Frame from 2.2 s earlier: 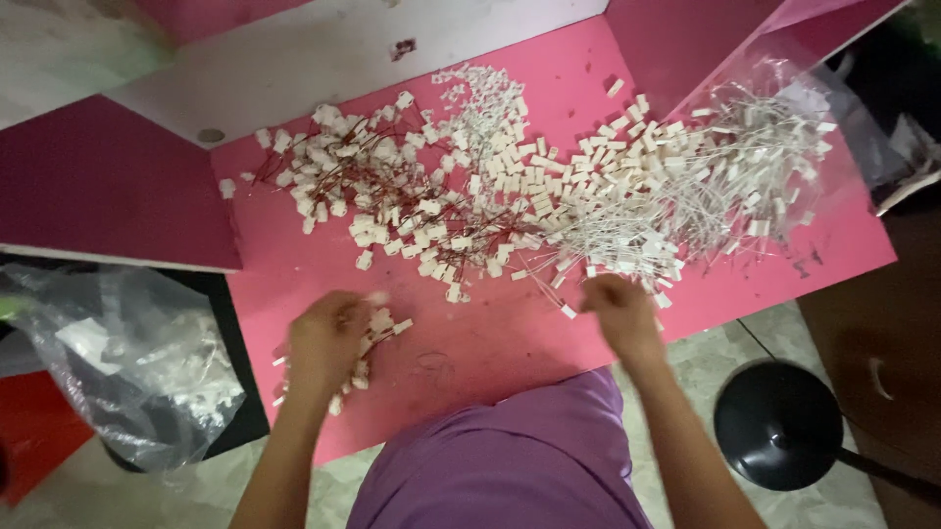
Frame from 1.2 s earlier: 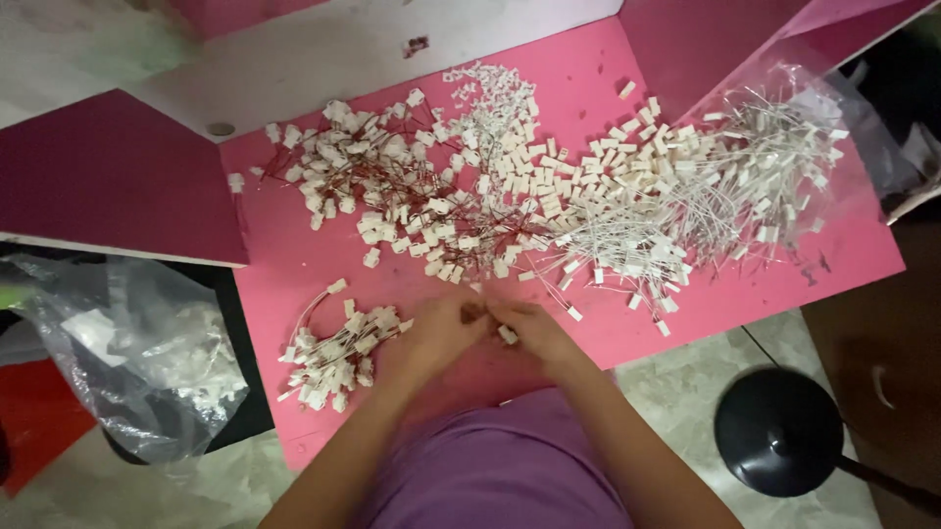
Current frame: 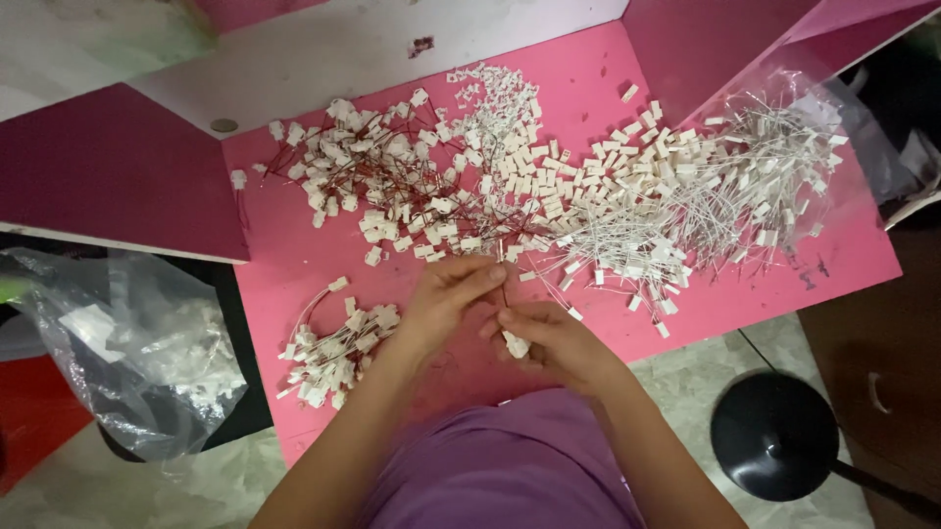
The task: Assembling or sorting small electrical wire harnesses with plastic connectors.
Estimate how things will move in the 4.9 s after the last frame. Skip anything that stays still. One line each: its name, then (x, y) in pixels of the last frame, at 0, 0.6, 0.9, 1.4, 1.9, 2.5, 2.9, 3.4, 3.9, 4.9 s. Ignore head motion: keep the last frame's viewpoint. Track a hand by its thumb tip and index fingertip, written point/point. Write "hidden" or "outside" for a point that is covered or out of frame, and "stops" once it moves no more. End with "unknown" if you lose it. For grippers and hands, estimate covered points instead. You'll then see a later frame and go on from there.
white plug with red wires: (513, 338) (509, 342) (516, 301) (495, 326) (501, 308) (499, 321) (499, 322) (497, 328) (501, 319) (500, 351)
white rectangular connector housing: hidden hidden hidden hidden (545, 295) (529, 312) (536, 307) (530, 302) (526, 309) (539, 324)
left hand: (496, 273)/(508, 273) (520, 301)/(524, 296) (521, 300)/(524, 298) (516, 298)/(527, 293) (495, 314)/(502, 319) (493, 328)/(491, 340) (496, 328)/(488, 342) (505, 317)/(508, 332) (508, 317)/(516, 317) (448, 301)/(447, 300)
right hand: (503, 314)/(487, 337) (550, 272)/(535, 275) (543, 275)/(530, 272) (541, 274)/(527, 272) (548, 314)/(527, 278) (558, 312)/(533, 295) (558, 303)/(530, 294) (543, 301)/(525, 289) (540, 303)/(523, 296) (539, 311)/(531, 319)

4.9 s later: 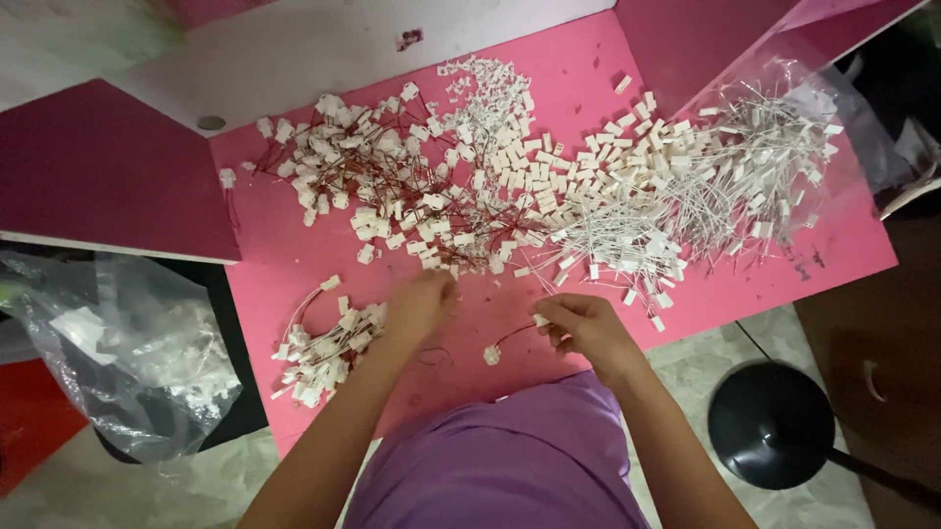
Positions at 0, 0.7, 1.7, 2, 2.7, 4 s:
white plug with red wires: (501, 347) (479, 351) hidden hidden hidden hidden
white rectangular connector housing: (541, 319) (528, 316) (529, 297) (531, 298) (640, 298) (585, 337)
left hand: (450, 295)/(448, 293) (517, 305)/(527, 291) (508, 310)/(519, 284) (522, 314)/(529, 283) (508, 304)/(511, 296) (543, 304)/(556, 295)
right hand: (542, 306)/(533, 314) (535, 300)/(519, 305) (553, 292)/(543, 287) (555, 286)/(543, 284) (655, 290)/(638, 294) (577, 304)/(568, 329)

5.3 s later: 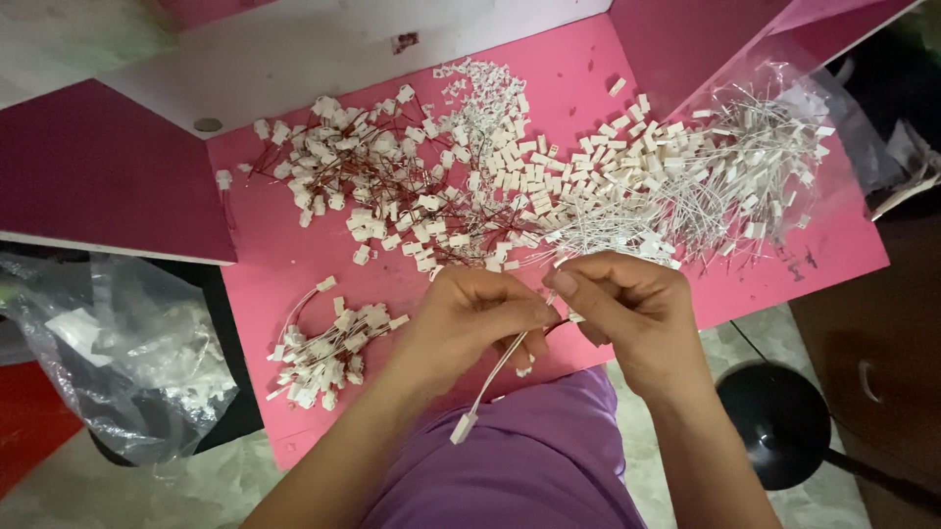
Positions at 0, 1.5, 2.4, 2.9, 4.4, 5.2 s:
white rectangular connector housing: (575, 316) (552, 299) (554, 292) (526, 306) (547, 313) (533, 319)
white plug with white wires: (488, 382) (476, 355) (474, 345) (473, 345) (480, 329) (484, 361)
left hand: (536, 306)/(548, 316) (524, 317)/(509, 332) (506, 321)/(496, 329) (507, 318)/(499, 327) (493, 284)/(494, 292) (532, 296)/(543, 286)
right hand: (566, 281)/(554, 279) (573, 282)/(565, 272) (578, 281)/(575, 254) (544, 303)/(547, 267) (563, 301)/(550, 299) (541, 302)/(533, 310)

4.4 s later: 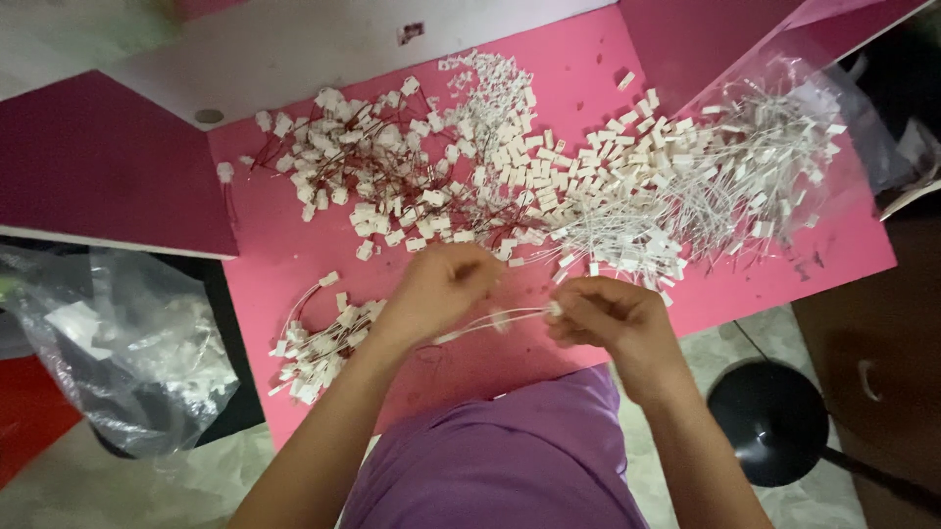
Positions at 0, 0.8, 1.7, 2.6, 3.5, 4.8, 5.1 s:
white rectangular connector housing: (554, 309) (539, 314) (528, 315) (498, 316) hidden hidden hidden
white plug with white wires: (485, 323) (487, 355) (487, 371) hidden hidden hidden hidden
left hand: (500, 278)/(501, 286) (538, 291)/(550, 281) (516, 304)/(521, 283) (482, 318)/(492, 296) (393, 295)/(361, 230) (376, 299)/(361, 274) (523, 164)/(512, 129)
right hand: (571, 297)/(558, 295) (547, 297)/(538, 306) (536, 298)/(524, 299) (515, 312)/(514, 309) (608, 199)/(601, 196) (525, 129)/(541, 99) (598, 142)/(642, 70)

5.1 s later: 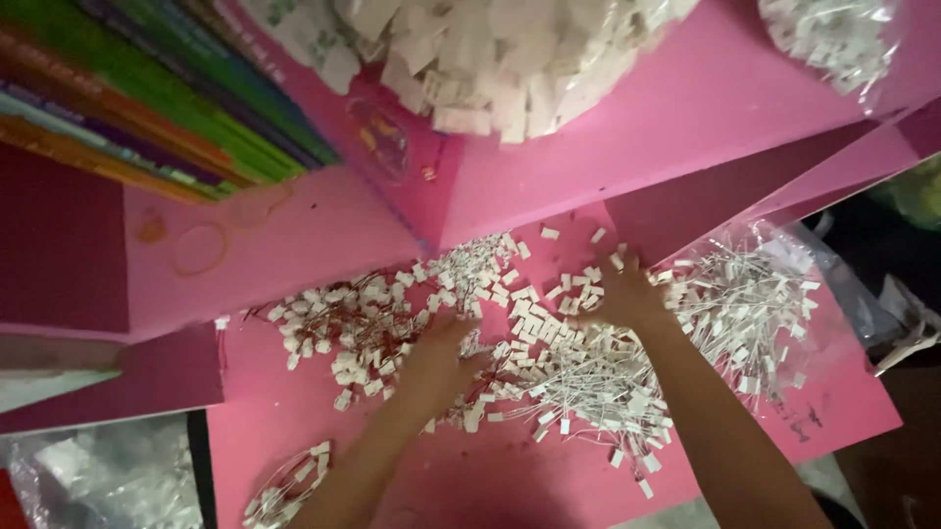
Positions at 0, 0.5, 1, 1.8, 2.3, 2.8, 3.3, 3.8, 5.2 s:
handful of white connector housings: (551, 312) (558, 284) (567, 275) (427, 457) (265, 520) stops
white plug with red wires: hidden hidden hidden hidden hidden (425, 432) (417, 451) (372, 516) (416, 469)
left hand: (488, 357)/(478, 320) (545, 333)/(538, 251) (573, 316)/(567, 260) (475, 452)/(481, 405) (386, 411)/(387, 397) (414, 413)/(426, 427) (413, 426)/(428, 418) (404, 443)/(418, 452) (405, 480)/(417, 482)
right hand: (568, 319)/(607, 248) (573, 327)/(576, 251) (551, 301)/(541, 262) (483, 438)/(489, 398) (492, 430)/(485, 423) (421, 429)/(416, 448) (412, 461)/(422, 482) (450, 435)/(435, 429) (445, 438)/(432, 432)

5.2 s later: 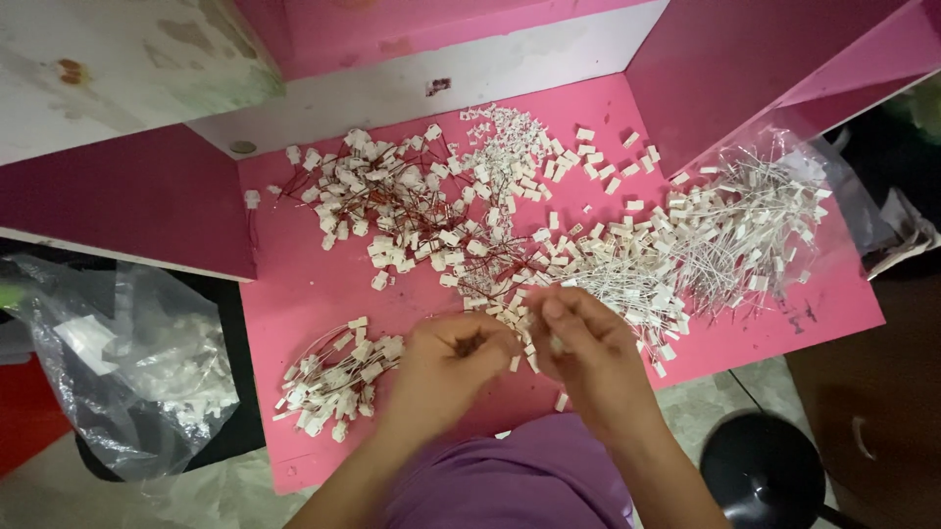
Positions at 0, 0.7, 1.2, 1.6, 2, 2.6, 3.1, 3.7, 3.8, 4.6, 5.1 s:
white plug with red wires: (515, 341) (447, 405) (447, 424) (438, 424) (440, 428) (443, 397) (486, 367) (467, 375) (467, 371) (558, 346) (453, 387)
white rectangular connector housing: (557, 344) (540, 337) (519, 358) (528, 358) (508, 360) (507, 353) (543, 340) (508, 346) (514, 346) (620, 333) (506, 358)
left hand: (504, 350)/(515, 352) (486, 349)/(495, 361) (494, 374)/(499, 389) (488, 368)/(489, 386) (496, 370)/(496, 384) (491, 361)/(494, 373) (444, 302)/(452, 296) (479, 320)/(478, 316) (453, 302)/(458, 296) (464, 286)/(458, 282) (499, 334)/(505, 322)
right hand: (548, 311)/(530, 309) (534, 345)/(523, 325) (536, 352)/(518, 352) (542, 337)/(523, 354) (516, 350)/(505, 353) (522, 342)/(504, 350) (551, 330)/(538, 336) (513, 330)/(500, 325) (516, 334)/(505, 333) (626, 322)/(613, 331) (507, 341)/(494, 345)

